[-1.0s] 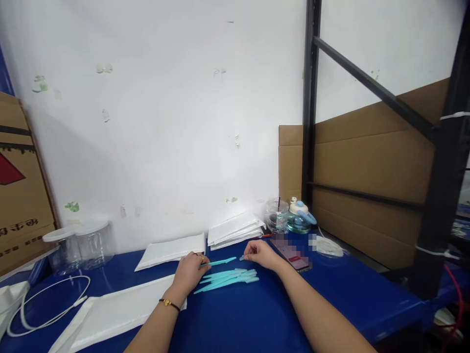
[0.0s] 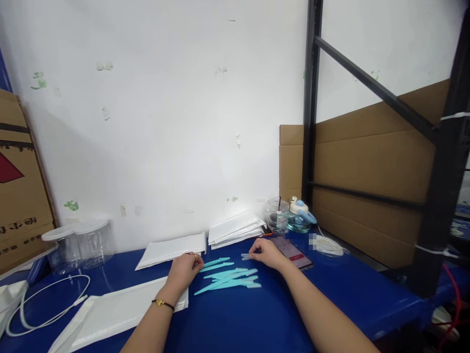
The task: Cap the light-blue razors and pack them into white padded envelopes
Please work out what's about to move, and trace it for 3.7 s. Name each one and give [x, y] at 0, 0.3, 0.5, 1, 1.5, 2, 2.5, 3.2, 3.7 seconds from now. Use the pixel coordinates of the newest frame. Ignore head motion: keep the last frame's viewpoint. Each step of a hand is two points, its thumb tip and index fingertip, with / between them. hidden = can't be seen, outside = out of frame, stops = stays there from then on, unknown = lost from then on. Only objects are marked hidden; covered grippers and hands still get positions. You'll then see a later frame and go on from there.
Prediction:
light-blue razor: [223, 274] [224, 272] [224, 273] [216, 261] hidden hidden hidden hidden hidden
light-blue razor: hidden hidden hidden [232, 277] [231, 278] [225, 267] hidden hidden hidden
light-blue razor: hidden hidden hidden hidden hidden [230, 280] [231, 280] [219, 261] hidden
clear razor cap: [247, 255] [246, 258] [246, 260] [245, 266] [245, 266] [245, 266] [245, 266] [245, 266] hidden
clear razor cap: hidden hidden hidden hidden hidden [250, 275] [251, 276] [248, 261] hidden
left hand: [201, 265]/[203, 267] [212, 276]/[212, 275] [211, 276]/[210, 278] [198, 265]/[198, 269] [218, 280]/[217, 280] [217, 267]/[216, 273] [216, 269]/[215, 269] [206, 260]/[206, 266] [224, 282]/[223, 281]
right hand: [250, 255]/[250, 255] [242, 272]/[244, 269] [243, 272]/[245, 272] [249, 256]/[251, 257] [253, 277]/[251, 272] [245, 265]/[245, 262] [251, 280]/[252, 274] [250, 263]/[249, 262] [248, 285]/[249, 280]

